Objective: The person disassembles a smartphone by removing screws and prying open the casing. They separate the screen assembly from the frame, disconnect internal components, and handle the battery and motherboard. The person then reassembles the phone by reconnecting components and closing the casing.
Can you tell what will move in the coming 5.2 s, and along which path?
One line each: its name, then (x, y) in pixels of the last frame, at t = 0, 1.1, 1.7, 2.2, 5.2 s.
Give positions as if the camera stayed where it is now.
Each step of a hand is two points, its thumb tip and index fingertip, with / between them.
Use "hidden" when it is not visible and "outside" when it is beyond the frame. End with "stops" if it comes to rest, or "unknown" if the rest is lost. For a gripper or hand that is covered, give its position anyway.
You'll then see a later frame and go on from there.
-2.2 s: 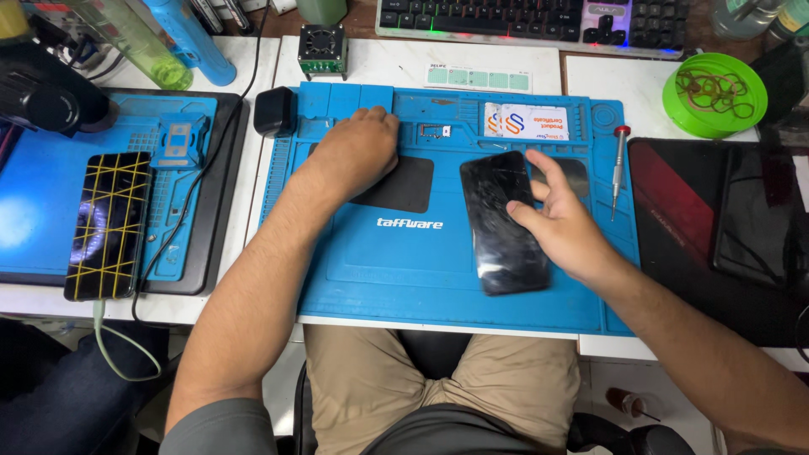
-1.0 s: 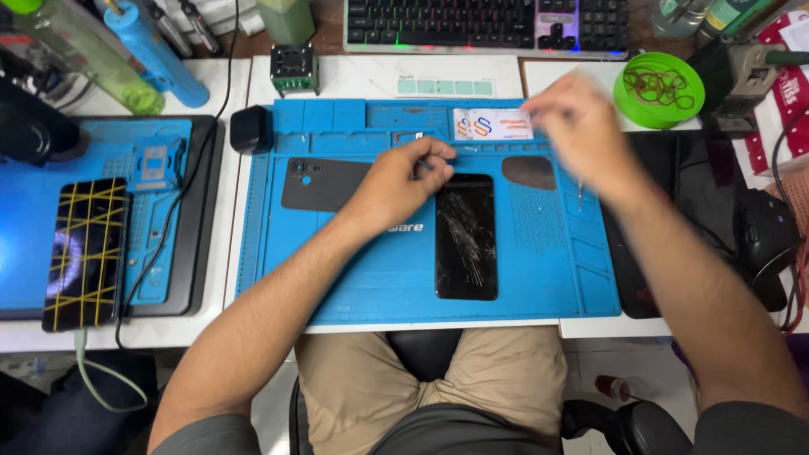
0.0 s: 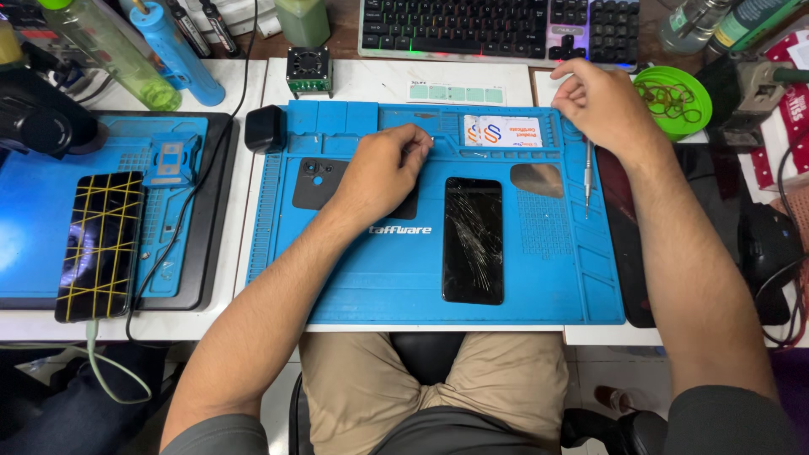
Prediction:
black smartphone with cracked screen: (473, 240) (473, 240) (473, 240) (473, 240) (429, 231)
black phone back cover: (341, 186) (357, 200) (367, 171) (365, 130) (360, 128)
red-capped silver screwdriver: (588, 173) (664, 218) (651, 215) stops
left hand: (424, 150)/(426, 145) (366, 217)/(366, 163) (363, 151)/(377, 134) (350, 113)/(370, 104) (370, 223)/(371, 216)
right hand: (556, 104)/(552, 81) (632, 207)/(656, 181) (565, 238)/(575, 217) (559, 246)/(565, 226) unknown

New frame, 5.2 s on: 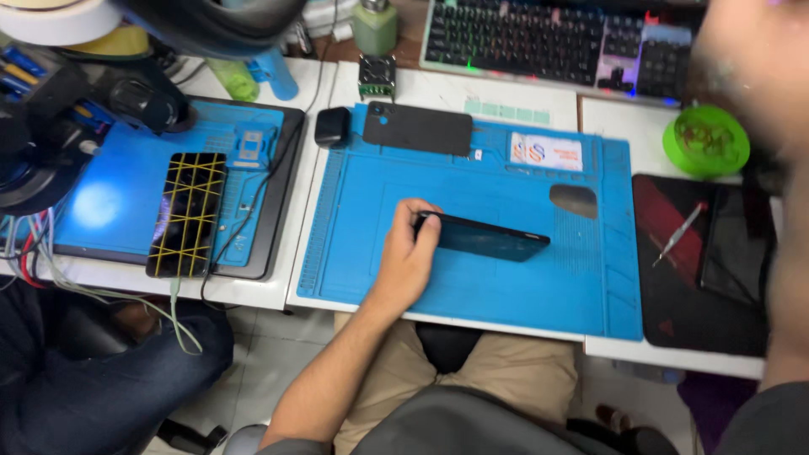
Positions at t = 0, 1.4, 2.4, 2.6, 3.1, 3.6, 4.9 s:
black smartphone with cracked screen: (482, 235) (484, 249) (480, 248) (482, 247) (482, 248) (476, 247) (531, 270)
thin metal pry tool: hidden (542, 253) (522, 253) (519, 246) (509, 248) (487, 247) (552, 252)
left hand: (434, 219)/(433, 214) (460, 230)/(445, 232) (458, 230)/(441, 234) (460, 228)/(443, 232) (459, 230)/(442, 233) (457, 231)/(441, 235) (493, 260)/(490, 250)

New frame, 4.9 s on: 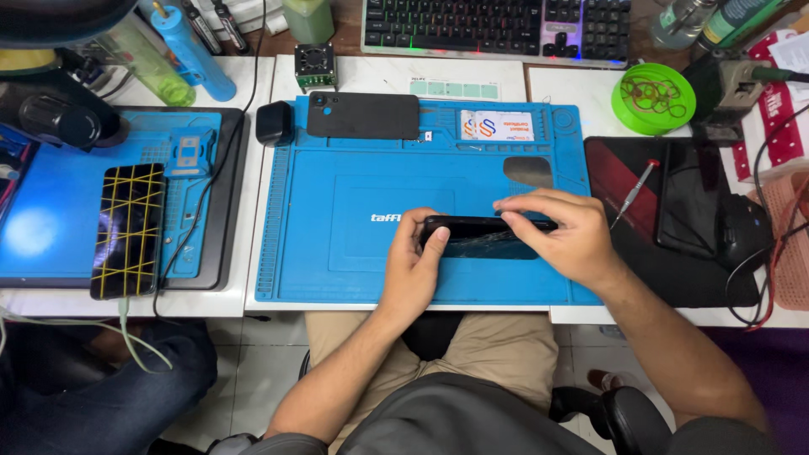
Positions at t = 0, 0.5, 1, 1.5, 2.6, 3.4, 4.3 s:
black smartphone with cracked screen: (488, 236) (485, 243) (482, 241) (492, 232) (492, 164) (469, 168) (477, 171)
thin metal pry tool: (502, 215) (486, 229) (469, 224) hidden (521, 161) (518, 160) (531, 151)
left hand: (446, 230)/(443, 221) (451, 236)/(447, 225) (450, 238)/(447, 227) (459, 246)/(446, 221) (510, 190)/(488, 130) (496, 183)/(460, 140) (503, 189)/(470, 146)
right hand: (510, 218)/(509, 206) (493, 234)/(496, 229) (481, 232)/(475, 219) (463, 236)/(454, 224) (536, 157)/(541, 147) (522, 168)/(538, 154) (540, 154)/(552, 146)

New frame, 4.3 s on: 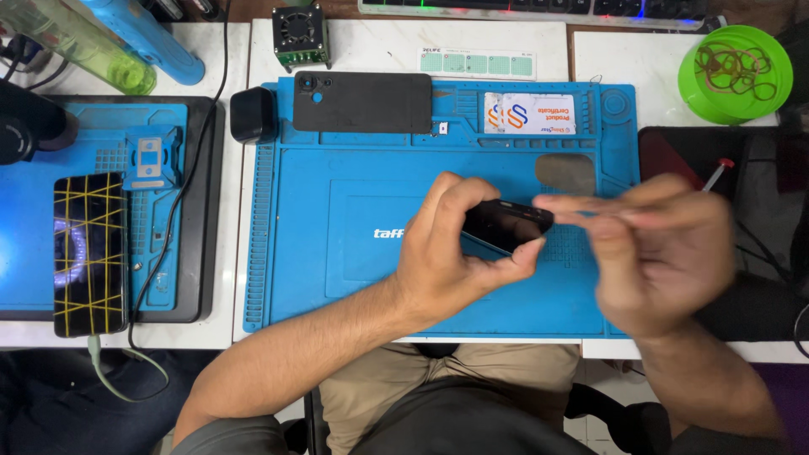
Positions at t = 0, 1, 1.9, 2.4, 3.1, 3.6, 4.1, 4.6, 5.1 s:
black smartphone with cracked screen: (503, 226) (512, 232) (510, 237) (511, 238) (507, 237) (472, 225) (455, 226) stops
thin metal pry tool: (584, 214) (556, 212) (544, 239) (538, 231) (570, 230) (591, 201) (554, 198) (525, 193) (522, 191)
left hand: (537, 248)/(495, 195) (551, 268)/(499, 188) (541, 271)/(501, 204) (544, 272)/(504, 208) (524, 272)/(512, 201) (493, 254)/(504, 187) (476, 250)/(502, 191) (471, 259)/(494, 190) (472, 266)/(497, 195)
right hand: (597, 219)/(617, 213) (553, 220)/(571, 215) (540, 240)/(564, 238) (538, 234)/(560, 235) (574, 234)/(594, 232) (602, 210)/(622, 203) (554, 204)/(571, 200) (529, 197)/(545, 207) (529, 197)/(541, 199)

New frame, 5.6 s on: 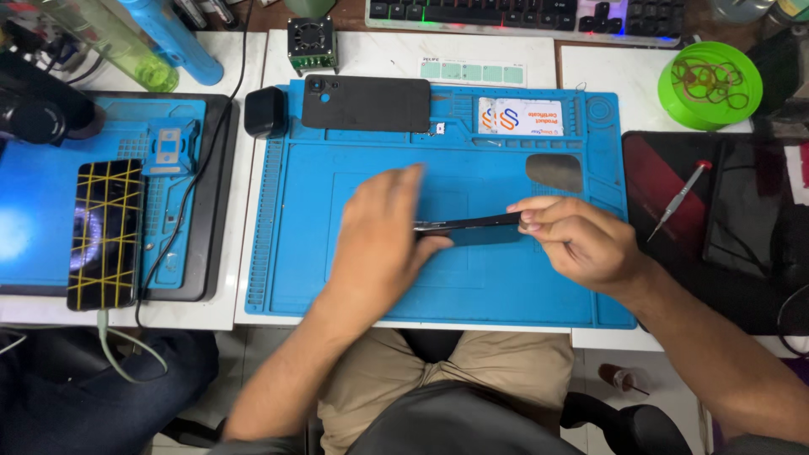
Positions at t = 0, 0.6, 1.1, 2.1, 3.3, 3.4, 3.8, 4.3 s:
black smartphone with cracked screen: (455, 233) (448, 246) (447, 256) stops
thin metal pry tool: (523, 222) (522, 234) (523, 243) (493, 257) (483, 245) (486, 237) (493, 246) (480, 257)
left hand: (439, 243)/(421, 176) (398, 220)/(402, 216) (388, 234)/(392, 232) (390, 233)/(392, 232) (396, 238)/(396, 237) stops
right hand: (525, 218)/(541, 229) (529, 236)/(532, 231) (533, 243)/(537, 238) (495, 274)/(497, 268) (494, 253)/(495, 251) (495, 239)/(500, 236) (505, 255)/(510, 251) (481, 266)/(493, 270)

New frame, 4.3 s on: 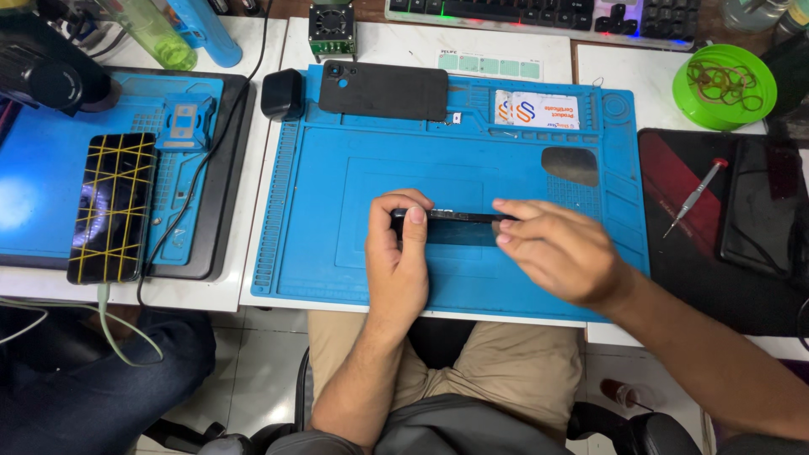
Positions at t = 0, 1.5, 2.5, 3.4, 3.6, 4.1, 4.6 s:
black smartphone with cracked screen: (465, 227) (477, 234) (489, 231) (465, 213) (479, 215) (482, 218) (493, 222)
thin metal pry tool: (497, 227) (475, 227) (466, 231) (538, 209) (555, 203) (553, 204) (537, 212)
left hand: (418, 210)/(417, 210) (423, 224)/(442, 208) (429, 224)/(441, 218) (521, 232)/(417, 167) (525, 234)/(426, 165) (522, 229)/(429, 169) (525, 236)/(452, 182)
right hand: (498, 237)/(510, 239) (487, 237)/(482, 226) (469, 245)/(472, 237) (550, 213)/(560, 197) (566, 211)/(579, 183) (557, 212)/(570, 203) (542, 214)/(550, 214)

